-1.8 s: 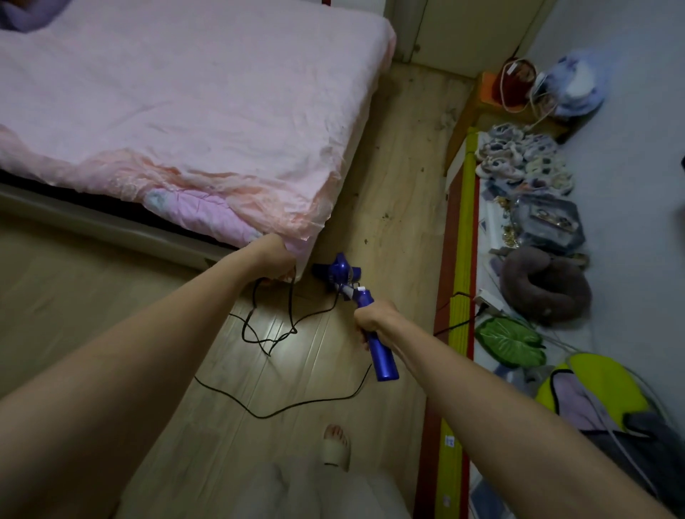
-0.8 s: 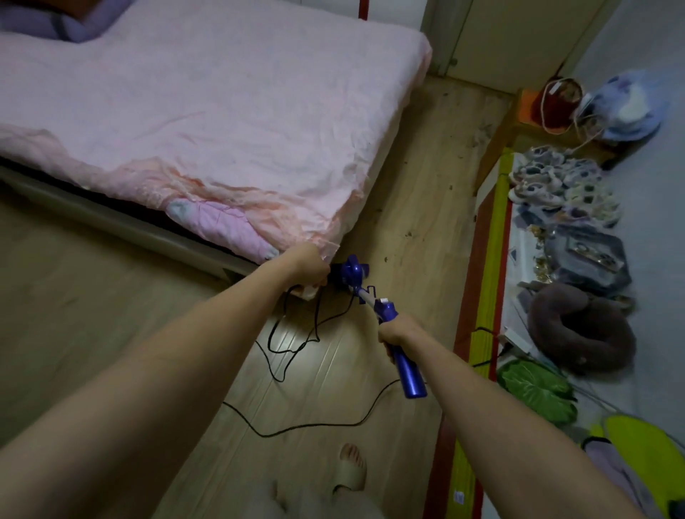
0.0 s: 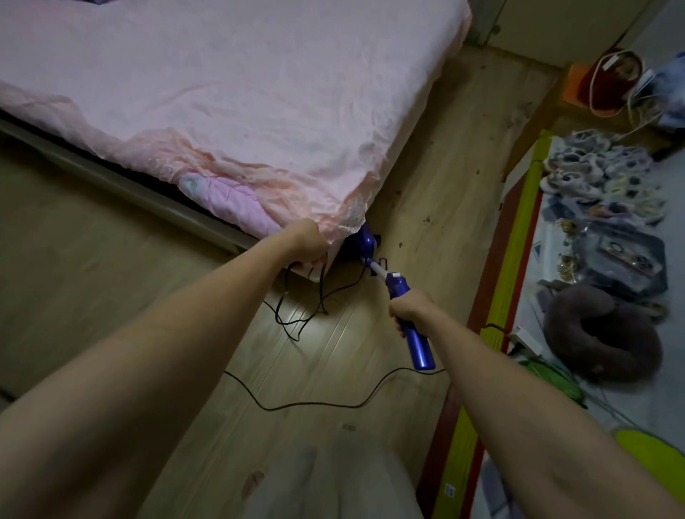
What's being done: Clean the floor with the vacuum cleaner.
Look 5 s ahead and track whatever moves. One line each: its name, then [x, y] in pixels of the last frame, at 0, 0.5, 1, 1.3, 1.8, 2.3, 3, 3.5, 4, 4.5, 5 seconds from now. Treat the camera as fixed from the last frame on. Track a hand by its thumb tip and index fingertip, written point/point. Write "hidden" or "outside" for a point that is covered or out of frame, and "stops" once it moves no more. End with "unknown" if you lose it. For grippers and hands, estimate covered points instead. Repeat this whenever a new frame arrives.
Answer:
blue stick vacuum cleaner: [386, 277] [352, 369] [319, 393] [340, 340] [382, 243] [396, 213] [389, 234] [363, 284] [292, 334] [336, 283] [397, 236]
black power cord: [308, 318] [257, 369] [189, 437] [224, 392] [316, 265] [336, 247] [325, 255] [262, 292] [192, 344] [234, 313] [323, 241]
right hand: [392, 321]/[399, 306] [359, 400]/[362, 402] [310, 421]/[313, 402] [329, 370]/[338, 356] [368, 271]/[377, 264] [385, 239]/[392, 236] [377, 262]/[385, 258] [362, 322]/[369, 314] [298, 346]/[292, 347] [309, 302]/[318, 298] [373, 262]/[385, 259]

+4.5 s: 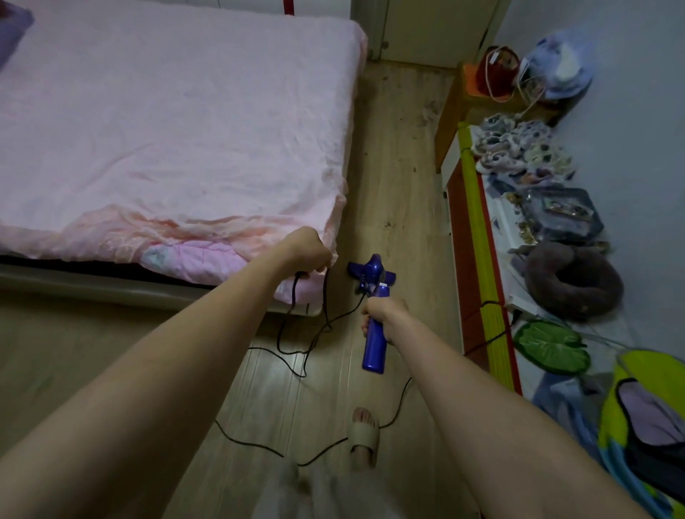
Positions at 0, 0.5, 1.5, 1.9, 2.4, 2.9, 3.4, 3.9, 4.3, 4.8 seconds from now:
blue stick vacuum cleaner: [380, 291] [397, 236] [406, 244] [401, 285] [380, 318] [390, 281] [429, 227] [438, 220] [444, 234] [407, 265]
black power cord: [309, 350] [348, 259] [349, 275] [317, 323] [306, 352] [322, 311] [366, 257] [385, 247] [380, 260] [332, 283]
left hand: [331, 258]/[325, 265] [355, 218]/[349, 224] [358, 224]/[354, 234] [341, 235]/[336, 245] [344, 244]/[338, 253] [345, 240]/[339, 243] [377, 219]/[376, 224] [384, 221]/[385, 225] [387, 215]/[385, 222] [357, 218]/[354, 225]
right hand: [363, 316]/[366, 310] [388, 264]/[393, 259] [405, 270]/[408, 266] [408, 312]/[405, 312] [360, 303]/[366, 299] [371, 277]/[377, 273] [420, 252]/[426, 249] [431, 244]/[438, 242] [443, 259]/[449, 254] [397, 282]/[401, 279]

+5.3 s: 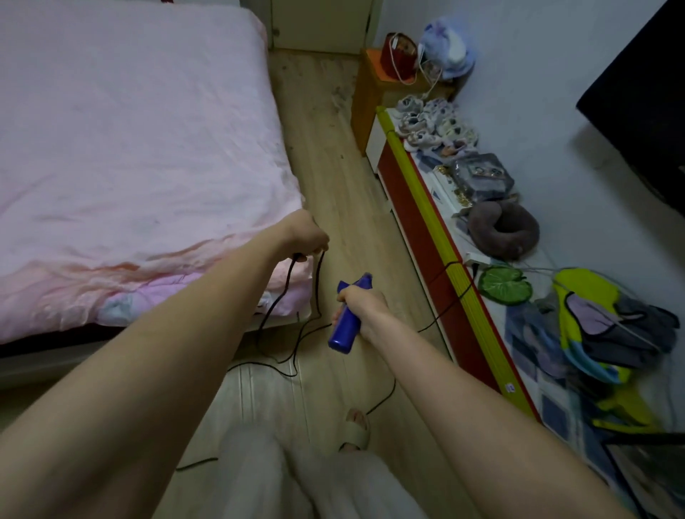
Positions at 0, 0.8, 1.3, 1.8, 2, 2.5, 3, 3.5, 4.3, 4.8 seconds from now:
blue stick vacuum cleaner: [349, 316] [383, 254] [399, 253] [391, 285] [404, 300] [416, 271] [433, 226] [427, 227] [452, 262] [470, 248]
black power cord: [295, 351] [325, 291] [345, 287] [325, 325] [323, 345] [340, 315] [381, 280] [392, 275] [377, 316] [405, 289]
left hand: [322, 245]/[321, 253] [343, 247]/[341, 253] [359, 257]/[357, 262] [358, 253]/[355, 255] [372, 257]/[368, 262] [374, 248]/[371, 252] [403, 234]/[400, 239] [395, 240]/[397, 247] [408, 228]/[407, 236] [429, 201]/[425, 212]
right hand: [337, 303]/[346, 301] [363, 275]/[367, 275] [383, 275]/[384, 274] [375, 306]/[380, 305] [408, 320]/[409, 314] [415, 299]/[417, 295] [423, 248]/[427, 244] [418, 245]/[422, 246] [464, 276]/[465, 272] [485, 267]/[484, 262]

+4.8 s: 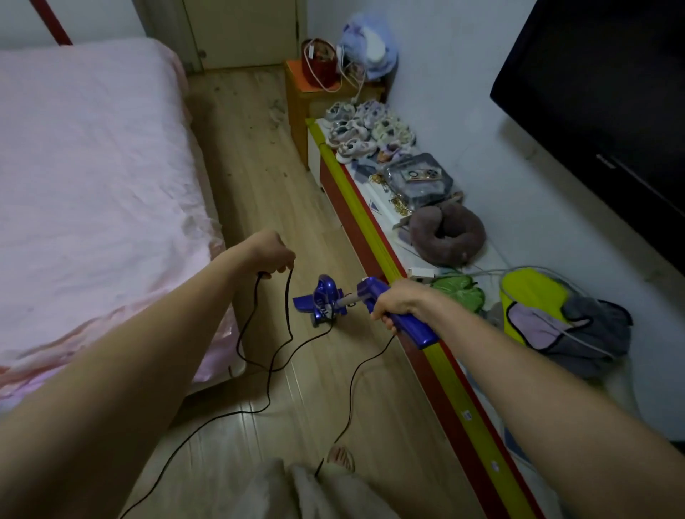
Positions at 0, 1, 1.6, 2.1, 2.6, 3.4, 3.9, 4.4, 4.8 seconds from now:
blue stick vacuum cleaner: [359, 295] [311, 191] [291, 170] [309, 185] [362, 190] [321, 171] [283, 157] [286, 146] [286, 155]
black power cord: [272, 369] [271, 222] [250, 211] [273, 229] [315, 252] [282, 214] [241, 187] [251, 182] [255, 184]
left hand: [293, 255]/[292, 268] [267, 184]/[267, 192] [244, 191]/[241, 194] [268, 176]/[268, 184] [301, 170]/[300, 179] [259, 166]/[258, 176] [226, 158]/[226, 166] [229, 156]/[229, 160] [232, 150]/[233, 155]
right hand: [375, 318]/[378, 308] [312, 214]/[318, 209] [283, 193]/[290, 189] [311, 208]/[311, 206] [375, 199]/[375, 198] [336, 193]/[338, 191] [287, 178]/[295, 175] [289, 167]/[294, 165] [290, 177]/[292, 176]

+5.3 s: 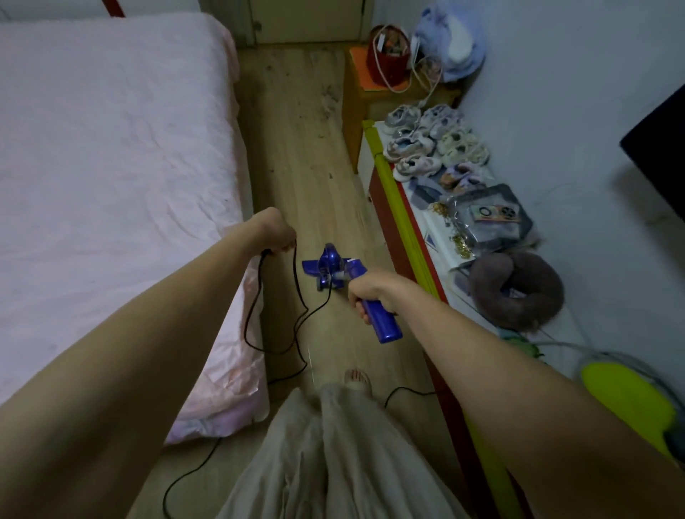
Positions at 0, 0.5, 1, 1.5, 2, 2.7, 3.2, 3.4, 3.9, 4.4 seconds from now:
blue stick vacuum cleaner: [350, 272] [364, 281] [363, 219] [350, 189] [349, 225] [380, 301] [335, 234] [328, 210] [306, 163] [319, 174]
black power cord: [298, 326] [307, 327] [314, 263] [310, 255] [316, 285] [320, 374] [306, 295] [291, 271] [282, 223] [290, 223]
left hand: [291, 239]/[289, 249] [309, 239]/[305, 249] [296, 208]/[294, 216] [283, 226]/[280, 236] [290, 238]/[286, 246] [297, 249]/[294, 257] [275, 231]/[270, 237] [260, 216]/[257, 225] [259, 190]/[258, 200] [266, 163]/[266, 171]
right hand: [354, 305]/[353, 296] [379, 318]/[383, 307] [369, 253]/[374, 244] [342, 217]/[357, 209] [351, 255]/[353, 246] [398, 311]/[406, 313] [338, 256]/[338, 246] [329, 240]/[335, 233] [310, 189]/[316, 182] [336, 195]/[335, 192]

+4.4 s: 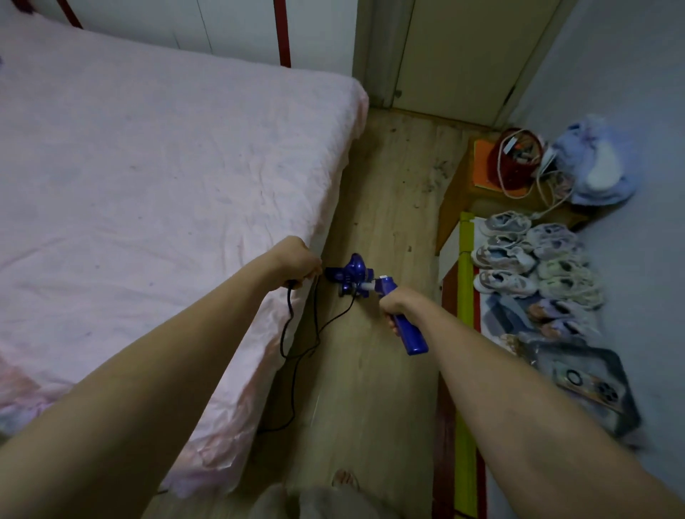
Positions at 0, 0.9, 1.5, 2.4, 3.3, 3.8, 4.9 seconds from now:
blue stick vacuum cleaner: [378, 285] [345, 460] [380, 329] [413, 188] [398, 139] [422, 163] [395, 108]
black power cord: [316, 340] [238, 516] [316, 382] [383, 205] [363, 139] [372, 193] [360, 117]
left hand: [319, 266]/[316, 274] [314, 349]/[305, 366] [355, 281]/[354, 293] [384, 161]/[387, 163] [368, 112]/[369, 113] [384, 121]/[383, 123] [368, 83]/[366, 92]
right hand: [386, 317]/[387, 309] [362, 482]/[366, 490] [376, 355]/[383, 343] [409, 208]/[412, 207] [399, 158]/[406, 157] [429, 181]/[428, 179] [386, 122]/[392, 125]

